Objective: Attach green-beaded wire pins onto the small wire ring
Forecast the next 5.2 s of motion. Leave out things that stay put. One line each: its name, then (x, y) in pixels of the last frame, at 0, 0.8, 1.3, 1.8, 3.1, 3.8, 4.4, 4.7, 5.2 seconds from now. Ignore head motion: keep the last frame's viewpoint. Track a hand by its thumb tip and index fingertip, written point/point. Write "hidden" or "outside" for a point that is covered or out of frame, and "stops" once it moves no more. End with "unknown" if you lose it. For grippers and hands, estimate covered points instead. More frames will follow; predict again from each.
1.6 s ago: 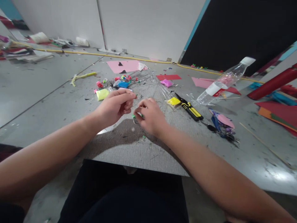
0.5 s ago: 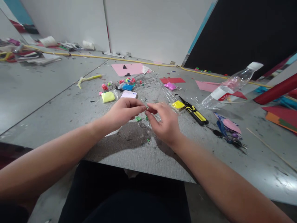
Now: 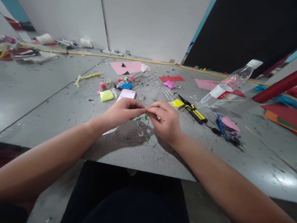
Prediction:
green clay lump: (138, 118) (138, 118) (138, 118) (138, 118) (142, 115) (142, 113) (142, 112) (142, 115) (139, 112)
left hand: (146, 111)/(145, 115) (132, 90)/(133, 91) (145, 105)/(137, 113) (146, 109)/(138, 119) (141, 118)/(142, 116) (141, 115)/(141, 116) (142, 116)/(141, 118) (142, 117)/(141, 119) (140, 115)/(140, 113)
right hand: (148, 111)/(144, 113) (136, 121)/(138, 124) (142, 114)/(142, 113) (148, 113)/(146, 116) (146, 118)/(145, 120) (149, 112)/(147, 113) (146, 115)/(142, 115) (147, 116)/(148, 119) (149, 110)/(148, 113)

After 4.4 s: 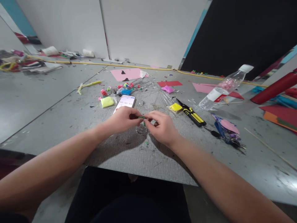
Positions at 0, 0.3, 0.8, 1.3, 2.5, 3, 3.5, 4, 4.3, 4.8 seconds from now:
left hand: (142, 121)/(141, 123) (142, 122)/(141, 123) (139, 120)/(140, 117) (140, 122)/(139, 119) (145, 129)/(142, 131) (143, 126)/(143, 129) (138, 133)/(134, 133) (142, 131)/(140, 132) (140, 121)/(138, 123) (144, 140)/(147, 139)
right hand: (145, 120)/(141, 120) (146, 121)/(147, 124) (148, 115)/(148, 118) (150, 113)/(148, 118) (143, 128)/(141, 126) (146, 126)/(140, 125) (142, 132)/(140, 131) (147, 128)/(146, 124) (155, 116)/(155, 118) (148, 120)/(148, 117)

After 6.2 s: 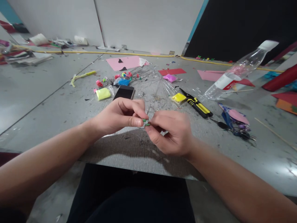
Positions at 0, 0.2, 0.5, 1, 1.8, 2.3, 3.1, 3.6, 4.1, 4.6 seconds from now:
small green clay flower bud: (145, 122) (147, 123) (147, 124) (146, 123) (145, 124) (143, 130) (142, 128) (144, 125) (145, 124) hidden
left hand: (147, 124)/(146, 121) (147, 128)/(146, 123) (147, 130)/(147, 125) (146, 128)/(148, 124) (146, 131)/(147, 127) (146, 133)/(147, 132) (143, 136)/(143, 130) (147, 133)/(145, 126) (147, 132)/(146, 125) (142, 142)/(149, 147)
right hand: (147, 126)/(153, 138) (148, 127)/(155, 139) (148, 127)/(157, 140) (145, 126)/(158, 140) (144, 129)/(156, 142) (142, 136)/(150, 142) (144, 134)/(149, 138) (147, 127)/(151, 137) (148, 126)/(151, 136) (157, 107)/(157, 118)

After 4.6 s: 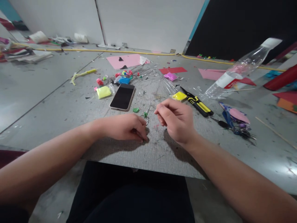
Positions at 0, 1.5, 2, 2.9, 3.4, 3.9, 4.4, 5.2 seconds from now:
green clay lump: (136, 110) (147, 111) hidden hidden hidden hidden hidden hidden
left hand: (143, 141)/(149, 145) (146, 113)/(149, 112) (147, 114)/(148, 116) (139, 111)/(139, 111) (145, 115)/(144, 119) (144, 115)/(144, 119) (143, 117)/(141, 120) (143, 118)/(140, 121)
right hand: (158, 106)/(157, 117) (149, 115)/(149, 117) (147, 116)/(149, 119) (150, 106)/(150, 112) (148, 115)/(145, 115) (148, 118)/(139, 115) (146, 115)/(142, 115) (146, 116)/(143, 116)

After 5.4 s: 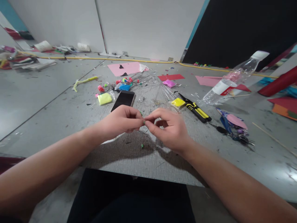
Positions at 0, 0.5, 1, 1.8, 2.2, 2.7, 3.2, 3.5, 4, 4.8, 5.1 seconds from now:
small green clay flower bud: (142, 146) (142, 146) (142, 144) (145, 122) (147, 121) (149, 120) (149, 121) (149, 120) (149, 121) (146, 122) (145, 133)
left hand: (143, 124)/(139, 129) (145, 126)/(142, 129) (139, 146)/(149, 150) (145, 124)/(149, 122) (147, 123)/(152, 121) (148, 122)/(157, 118) (148, 123)/(159, 118) (149, 126)/(161, 118) (149, 126)/(160, 120) (149, 128)/(156, 128) (144, 148)/(151, 151)
right hand: (146, 124)/(144, 123) (156, 114)/(150, 115) (155, 115)/(159, 119) (157, 119)/(155, 128) (151, 125)/(151, 136) (151, 122)/(153, 134) (151, 122)/(154, 136) (151, 122)/(159, 137) (150, 126)/(162, 140) (151, 127)/(161, 140) (162, 113)/(163, 128)

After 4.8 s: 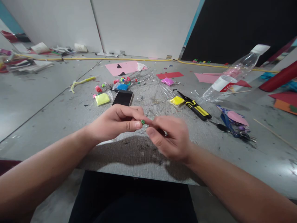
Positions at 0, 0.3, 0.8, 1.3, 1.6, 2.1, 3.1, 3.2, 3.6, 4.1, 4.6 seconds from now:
small green clay flower bud: (143, 122) (143, 134) (143, 146) stops
green clay lump: (139, 114) (139, 114) (139, 113) (144, 112) (146, 115) hidden hidden hidden hidden hidden hidden
left hand: (146, 128)/(153, 128) (143, 148)/(150, 151) (137, 115)/(143, 111) (142, 113)/(143, 112) (143, 116)/(144, 116) (144, 118)/(148, 118) (148, 122)/(145, 127) (149, 123)/(148, 128) (147, 124)/(145, 130) (144, 124)/(143, 129) (142, 125)/(139, 132)
right hand: (148, 128)/(159, 140) (160, 112)/(162, 128) (157, 110)/(161, 124) (148, 116)/(147, 114) (147, 117)/(147, 119) (147, 120)/(149, 123) (147, 117)/(143, 120) (148, 118)/(139, 118) (143, 123)/(141, 124) (145, 123)/(140, 124) (143, 126)/(140, 125)

